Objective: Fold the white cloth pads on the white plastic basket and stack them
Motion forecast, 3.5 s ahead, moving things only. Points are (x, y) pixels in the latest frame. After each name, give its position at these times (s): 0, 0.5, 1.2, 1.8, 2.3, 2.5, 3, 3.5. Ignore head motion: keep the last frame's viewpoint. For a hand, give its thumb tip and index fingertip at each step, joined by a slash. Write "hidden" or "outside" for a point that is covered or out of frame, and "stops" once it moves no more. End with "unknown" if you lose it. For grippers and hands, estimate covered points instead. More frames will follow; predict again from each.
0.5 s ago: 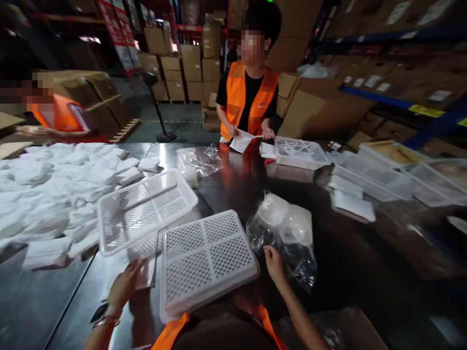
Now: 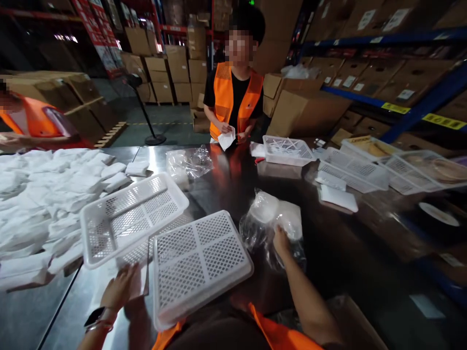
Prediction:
white cloth pad: hidden (137, 275) (183, 247) (193, 254) (198, 252) (197, 253) stops
clear round plastic lid: hidden hidden hidden hidden (279, 231) (238, 246) (220, 248) hidden
left hand: (124, 282)/(138, 267) (116, 281)/(130, 270) (180, 263)/(194, 248) (180, 271)/(191, 269) (191, 270)/(198, 269) (193, 269)/(198, 267) (191, 273)/(198, 270) (185, 274)/(191, 271)
right hand: (276, 234)/(276, 227) (286, 226)/(282, 228) (278, 243)/(272, 241) (267, 238)/(265, 239) (277, 238)/(278, 241) (239, 256)/(240, 260) (221, 264)/(219, 259) (215, 253)/(218, 240)

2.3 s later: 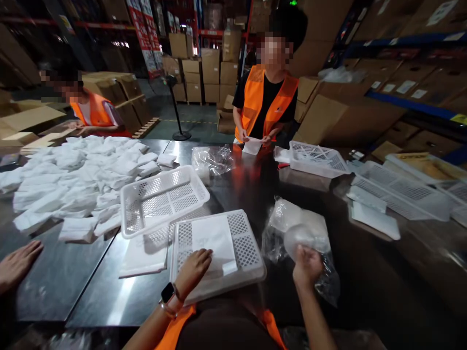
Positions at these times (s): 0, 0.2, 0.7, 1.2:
clear round plastic lid: (300, 241) (254, 247) (236, 245) hidden
right hand: (297, 247)/(297, 251) (254, 257)/(254, 261) (236, 261)/(234, 255) (230, 249)/(233, 237)

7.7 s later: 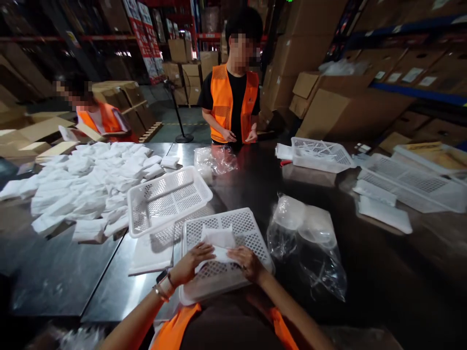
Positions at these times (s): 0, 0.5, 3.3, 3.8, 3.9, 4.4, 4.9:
white cloth pad: hidden hidden (164, 253) (163, 254) (163, 252) (162, 246) (209, 238)
clear round plastic lid: hidden hidden hidden hidden hidden (248, 246) (243, 263)
left hand: (208, 265)/(216, 258) (202, 237)/(203, 247) (162, 250)/(165, 247) (159, 253)/(167, 243) (161, 256)/(168, 244) (150, 241)/(159, 233) (211, 249)/(215, 246)
right hand: (234, 262)/(225, 258) (237, 239)/(236, 252) (315, 226)/(310, 230) unknown

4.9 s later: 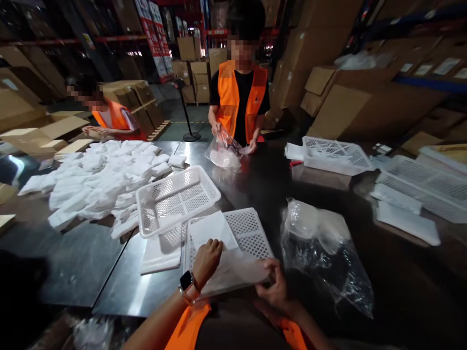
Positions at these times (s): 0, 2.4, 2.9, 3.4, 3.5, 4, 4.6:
white cloth pad: (215, 239) (238, 239) (237, 242) (240, 249) (240, 249) (235, 236) (236, 233)
right hand: (252, 277)/(251, 265) (224, 263)/(222, 266) (277, 268)/(267, 273) unknown

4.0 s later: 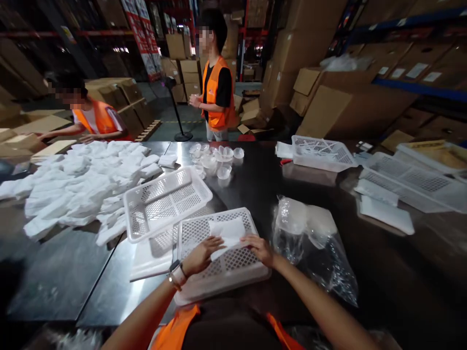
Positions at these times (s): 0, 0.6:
left hand: (217, 256)/(228, 251) (210, 230)/(211, 240)
right hand: (246, 248)/(239, 248) (244, 229)/(243, 239)

